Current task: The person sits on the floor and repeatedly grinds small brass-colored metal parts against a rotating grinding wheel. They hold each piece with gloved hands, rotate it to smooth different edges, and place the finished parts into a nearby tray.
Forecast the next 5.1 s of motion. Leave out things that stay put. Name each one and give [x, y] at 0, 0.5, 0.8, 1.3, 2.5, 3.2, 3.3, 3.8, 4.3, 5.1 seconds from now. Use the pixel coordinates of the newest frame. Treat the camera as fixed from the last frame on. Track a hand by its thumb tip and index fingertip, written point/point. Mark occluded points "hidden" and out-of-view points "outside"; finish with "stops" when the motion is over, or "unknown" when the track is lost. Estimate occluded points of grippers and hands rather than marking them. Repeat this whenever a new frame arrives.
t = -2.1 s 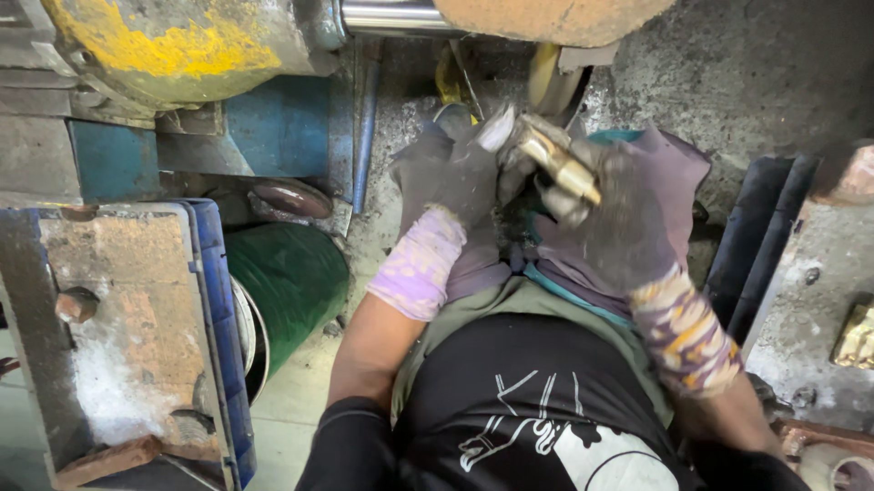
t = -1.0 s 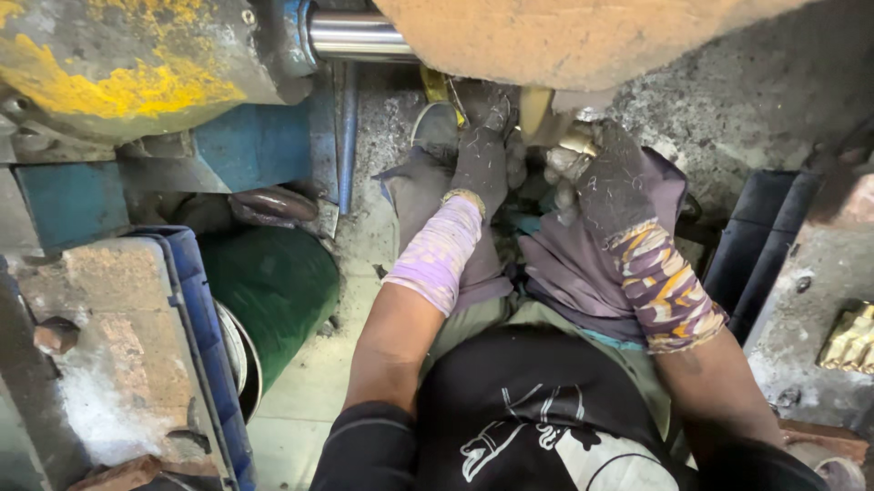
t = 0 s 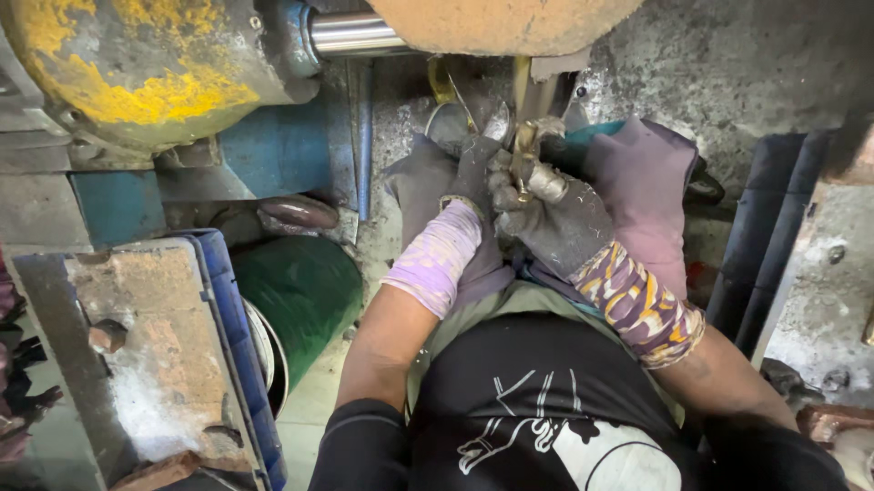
brass lever handle: [523, 157] [521, 152] [521, 138] [507, 193] [319, 253] hidden hidden hidden hidden [187, 346]
brass lever handle: hidden hidden hidden hidden hidden outside outside outside [808, 327] [547, 201]
left hand: [495, 132]/[501, 152] [497, 129]/[507, 140] [480, 123]/[497, 137] [473, 168]/[480, 150] [294, 250]/[303, 224] [418, 226]/[392, 199] [420, 227]/[393, 198] [438, 234]/[407, 199] [446, 230]/[407, 193] [512, 229]/[509, 182]
right hand: [536, 171]/[503, 165] [541, 148]/[512, 140] [544, 136]/[518, 136] [542, 262]/[482, 236] [463, 298]/[464, 246] outside [873, 280]/outside outside [810, 333]/[825, 327] [542, 243]/[540, 189]

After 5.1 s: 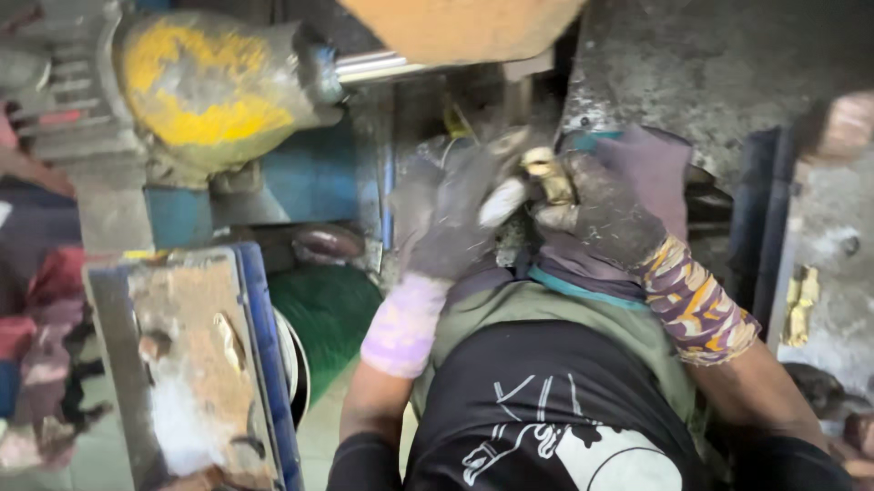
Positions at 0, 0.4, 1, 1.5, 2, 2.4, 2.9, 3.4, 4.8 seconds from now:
brass lever handle: [549, 177] [525, 149] [531, 160] [534, 165] [531, 158] [529, 161] [523, 159] [527, 146] [550, 149]
left hand: [514, 194]/[509, 152] [524, 157]/[511, 141] [525, 146]/[523, 137] [529, 155]/[530, 146] [535, 151]/[525, 144] [533, 154]/[524, 146] [526, 161]/[515, 150] [533, 149]/[518, 145] [522, 193]/[500, 166]
right hand: [547, 215]/[543, 167] [554, 185]/[548, 161] [528, 176]/[525, 163] [524, 182]/[522, 167] [508, 192]/[508, 176] [504, 188]/[497, 175] [517, 197]/[509, 179] [530, 155]/[516, 159] [525, 179]/[519, 161]

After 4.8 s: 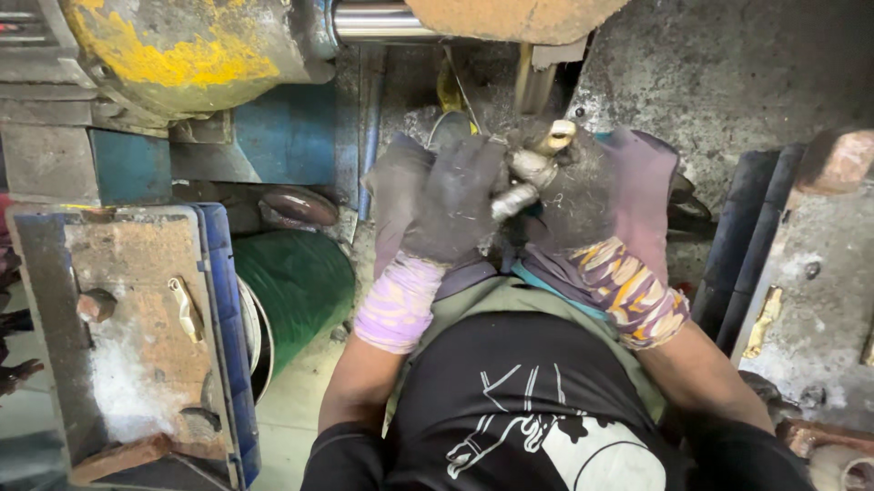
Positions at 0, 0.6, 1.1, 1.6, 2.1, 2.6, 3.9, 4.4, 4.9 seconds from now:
brass lever handle: [554, 142] [541, 139] [527, 129] [525, 130] [539, 158] [522, 200] [532, 129] [529, 123] [519, 169]
left hand: [521, 186]/[503, 154] [505, 180]/[507, 143] [513, 157]/[517, 137] [506, 158]/[504, 149] [521, 192]/[509, 167] [452, 231]/[443, 197] [502, 106]/[514, 135] [500, 103]/[510, 117] [488, 143]/[498, 126]
right hand: [524, 171]/[519, 151] [523, 160]/[524, 137] [507, 147]/[511, 143] [508, 134]/[514, 149] [529, 162]/[522, 177] [510, 207]/[493, 199] [564, 166]/[546, 158] [566, 154]/[544, 143] [517, 212]/[495, 188]

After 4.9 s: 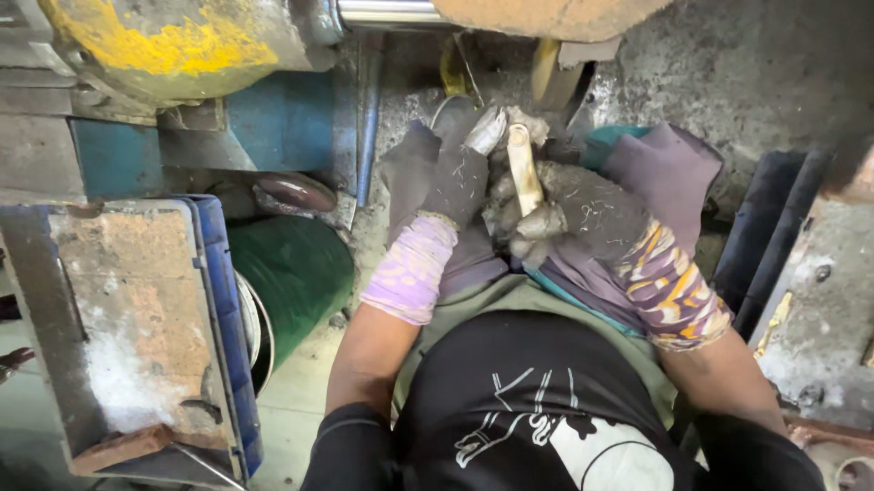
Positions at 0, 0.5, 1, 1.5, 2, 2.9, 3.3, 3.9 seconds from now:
brass lever handle: [524, 169] [533, 161] [528, 148] [532, 129] [539, 182] [599, 223] [535, 151] [504, 129]
pinkish-brown polishing compound bar: [854, 170] [854, 170] [854, 170] [854, 170] [854, 170] [854, 170] [868, 140] [567, 147]
left hand: [490, 139]/[501, 121] [508, 116]/[517, 133] [502, 121]/[507, 128] [502, 100]/[513, 123] [474, 157]/[471, 136] [525, 198]/[551, 187] [495, 114]/[522, 120] [455, 128]/[468, 115]
right hand: [525, 219]/[500, 191] [541, 176]/[520, 168] [539, 151]/[512, 144] [536, 137]/[516, 135] [532, 234]/[505, 198] [558, 250]/[560, 207] [781, 143]/[862, 129] [581, 159]/[558, 149]

